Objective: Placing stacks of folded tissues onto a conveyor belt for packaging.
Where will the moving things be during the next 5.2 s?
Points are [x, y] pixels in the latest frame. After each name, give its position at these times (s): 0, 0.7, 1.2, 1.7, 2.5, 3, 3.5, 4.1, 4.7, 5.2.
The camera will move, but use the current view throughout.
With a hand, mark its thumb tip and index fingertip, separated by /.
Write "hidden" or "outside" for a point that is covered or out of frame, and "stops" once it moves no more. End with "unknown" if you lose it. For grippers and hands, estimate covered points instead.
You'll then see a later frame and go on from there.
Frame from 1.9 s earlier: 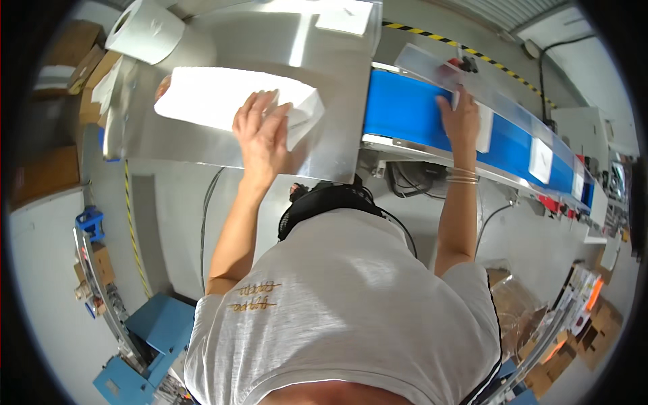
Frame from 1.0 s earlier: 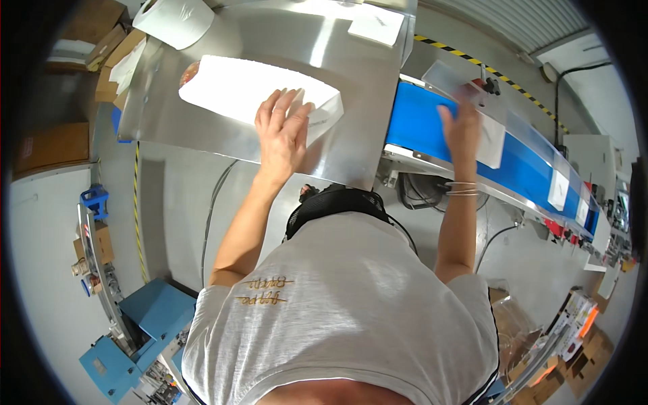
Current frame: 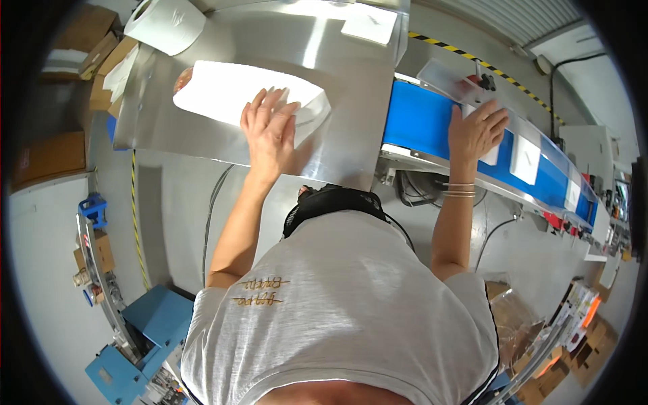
small white tissue stack: [484, 137] [566, 183] [566, 183] [566, 183] [566, 183] hidden hidden hidden hidden hidden
small white tissue stack: hidden [424, 111] [538, 165] [538, 165] [538, 165] [538, 165] [538, 165] hidden hidden hidden
small white tissue stack: hidden hidden [303, 108] [447, 121] [496, 144] [496, 144] [496, 144] [496, 144] [496, 144] hidden
small white tissue stack: hidden hidden hidden hidden [406, 111] [572, 196] stops
small white tissue stack: hidden hidden hidden hidden hidden [298, 101] [290, 102] [364, 100] [523, 164] [523, 164]
left hand: [289, 121]/[295, 108] [276, 116]/[280, 100] [284, 119]/[290, 105] [272, 115]/[276, 99] [259, 111]/[265, 95] [268, 117]/[277, 104] [262, 118]/[271, 107] [255, 106]/[255, 85] [259, 112]/[266, 98] [249, 105]/[251, 88]
right hand: [454, 106]/[486, 97] [441, 102]/[452, 108] [326, 113]/[321, 90] [458, 113]/[471, 114] [432, 101]/[437, 106] [315, 110]/[311, 82] [293, 115]/[294, 82] [386, 86]/[391, 90] [330, 103]/[331, 75] [388, 89]/[392, 92]

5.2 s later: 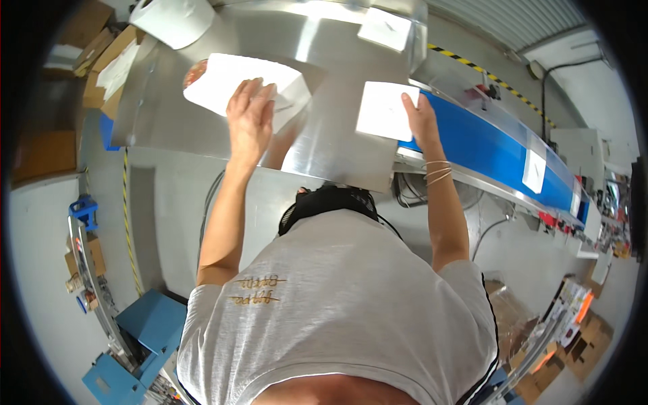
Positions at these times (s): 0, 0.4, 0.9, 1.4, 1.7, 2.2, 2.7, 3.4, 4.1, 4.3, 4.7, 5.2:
small white tissue stack: [388, 110] [471, 136] [551, 185] [551, 185] [551, 185] [551, 185] [551, 185] hidden hidden hidden hidden hidden
small white tissue stack: hidden hidden [334, 105] [467, 139] [536, 178] [536, 178] [536, 178] [536, 178] hidden hidden hidden hidden
small white tissue stack: hidden hidden hidden hidden [269, 95] [442, 128] [511, 163] stops
small white tissue stack: hidden hidden hidden hidden hidden hidden [262, 104] [449, 129] [496, 152] stops
small white tissue stack: hidden hidden hidden hidden hidden hidden hidden hidden [225, 96] [266, 89] [357, 112] [519, 159]
left hand: [268, 105]/[272, 87] [272, 109]/[278, 95] [265, 100]/[265, 82] [265, 106]/[271, 92] [270, 106]/[275, 90] [258, 101]/[262, 86] [263, 102]/[261, 81] [249, 100]/[255, 85] [240, 89]/[239, 72] [241, 92]/[243, 76] [239, 94]/[243, 78] [245, 100]/[253, 86]
right hand: [403, 96]/[404, 99] [446, 111]/[467, 102] [351, 88]/[352, 87] [443, 113]/[463, 106] [308, 103]/[307, 79] [453, 119]/[465, 121] [305, 96]/[303, 79] [457, 117]/[477, 118] [313, 72]/[316, 73] [327, 68]/[324, 70] [384, 104]/[393, 108] [365, 103]/[370, 78]

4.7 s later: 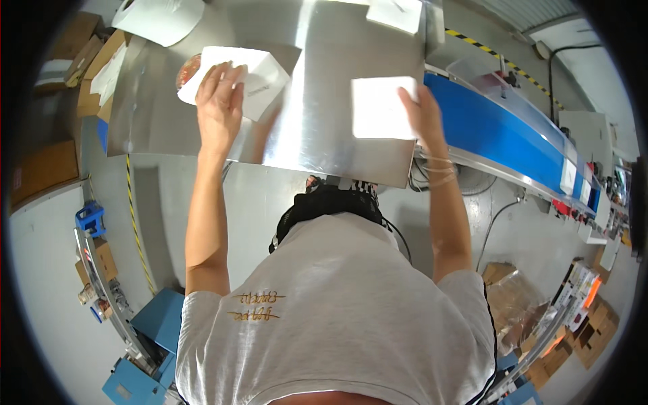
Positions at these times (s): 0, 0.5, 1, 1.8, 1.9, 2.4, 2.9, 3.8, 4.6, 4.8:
row of folded white tissues, dwindling to one stack: [236, 78] [236, 78] [236, 78] [236, 78] [236, 78] [236, 78] [236, 78] [246, 77] [356, 113] [356, 114]
small white tissue stack: [384, 107] [579, 201] [579, 201] [579, 201] [579, 201] [579, 201] [579, 201] hidden hidden hidden
small white tissue stack: hidden [270, 86] [346, 91] [519, 142] [519, 142] [519, 142] [519, 142] [519, 142] hidden hidden
small white tissue stack: hidden hidden hidden [183, 96] [199, 98] [462, 109] [597, 201] stops
small white tissue stack: hidden hidden hidden hidden hidden hidden hidden [337, 73] [525, 144] [600, 205]
left hand: [240, 85]/[243, 67] [247, 91]/[255, 76] [231, 87]/[227, 67] [248, 93]/[249, 76] [244, 88]/[238, 66] [232, 86]/[234, 69] [234, 90]/[239, 72] [239, 86]/[226, 69] [344, 136]/[355, 113] [345, 136]/[358, 117]
right hand: [402, 90]/[411, 94] [382, 89]/[386, 62] [361, 78]/[364, 75] [286, 82]/[279, 61] [294, 81]/[289, 64] [462, 97]/[478, 100] [280, 69]/[277, 45] [364, 63]/[368, 67] [485, 116]/[504, 108] [407, 124]/[409, 98]

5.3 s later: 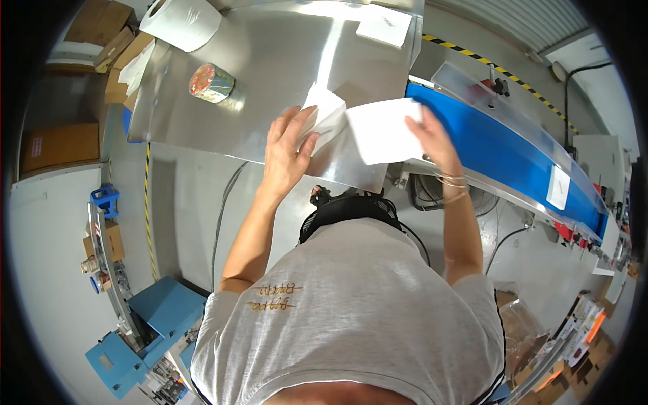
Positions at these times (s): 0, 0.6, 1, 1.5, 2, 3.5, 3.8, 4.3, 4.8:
row of folded white tissues, dwindling to one stack: [322, 113] [318, 105] [327, 113] [358, 130] [359, 118] [556, 190] [556, 190] hidden hidden
small white tissue stack: [385, 131] [567, 187] [567, 187] [567, 187] [567, 187] hidden hidden hidden hidden
small white tissue stack: hidden [334, 128] [418, 119] [523, 159] [523, 159] hidden hidden hidden hidden
tin can with yellowish top: hidden hidden hidden hidden hidden [365, 392] [365, 392] [372, 384] [366, 343]
left hand: [318, 137]/[317, 113] [312, 134]/[319, 121] [297, 128]/[306, 111] [308, 103]/[318, 76] [328, 101]/[331, 83] [386, 223]/[393, 224] [353, 307]/[364, 306] [387, 382]/[398, 381] [388, 379]/[382, 374]
right hand: [408, 120]/[404, 116] [380, 125]/[381, 102] [426, 110]/[429, 113] [422, 88]/[391, 94] [376, 106]/[369, 99] [340, 214]/[353, 214] [309, 285]/[318, 288] [309, 341]/[318, 342] [325, 398]/[330, 403]

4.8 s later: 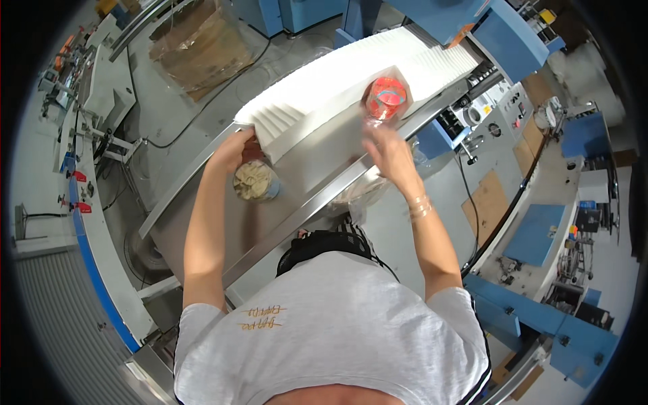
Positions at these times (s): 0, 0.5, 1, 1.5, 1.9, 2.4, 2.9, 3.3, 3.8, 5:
long row of folded white tissues: [324, 89] [324, 89] [324, 89] [324, 89] [324, 89] [324, 89] [319, 90] [301, 99] [267, 147] [288, 140]
tin can with yellowish top: [256, 182] [256, 182] [256, 182] [256, 182] [256, 182] [256, 182] [256, 182] [256, 182] [256, 182] [354, 51]
left hand: [253, 127]/[264, 134] [263, 112]/[255, 126] [256, 115]/[254, 127] [254, 120]/[254, 131] [254, 121]/[258, 131] [254, 120]/[257, 132] [258, 119]/[260, 131] [244, 124]/[251, 130] [207, 174]/[207, 175] [212, 171]/[216, 172]
right hand: [367, 145]/[367, 130] [376, 122]/[374, 98] [398, 44]/[398, 40] [386, 42]/[388, 42] [388, 42]/[389, 42] [386, 48]/[385, 46] [370, 55]/[388, 56] [345, 60]/[362, 60] [326, 109]/[351, 117] [348, 66]/[362, 37]

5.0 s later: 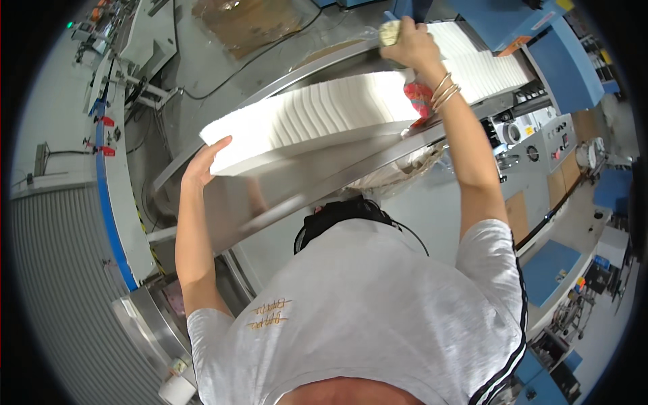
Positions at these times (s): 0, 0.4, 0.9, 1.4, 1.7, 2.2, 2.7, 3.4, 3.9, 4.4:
long row of folded white tissues: [309, 116] [308, 115] [299, 119] [248, 157] [258, 156] [247, 166] [207, 187] [159, 338] [157, 334] [144, 340]
tin can with yellowish top: [394, 35] [407, 55] [403, 61] [403, 61] [403, 61] [403, 61] [403, 61] hidden hidden hidden
green can with orange patterned top: hidden hidden hidden hidden hidden hidden [188, 375] [188, 375] [188, 384] [151, 381]
left hand: [229, 137]/[234, 137] [225, 138]/[232, 139] [230, 137]/[236, 134] [189, 179]/[197, 176] [196, 177]/[202, 174] [206, 185]/[213, 176] [180, 216]/[180, 203] [168, 369]/[172, 359] [170, 363]/[181, 376] [137, 298]/[129, 310]
right hand: [384, 51]/[404, 22] [396, 58]/[407, 53] [378, 93]/[398, 75] [317, 121]/[333, 108] [353, 97]/[348, 106] [300, 139]/[311, 125] [268, 139]/[271, 122] [146, 296]/[137, 304] [143, 303]/[135, 311] [126, 300]/[135, 304]

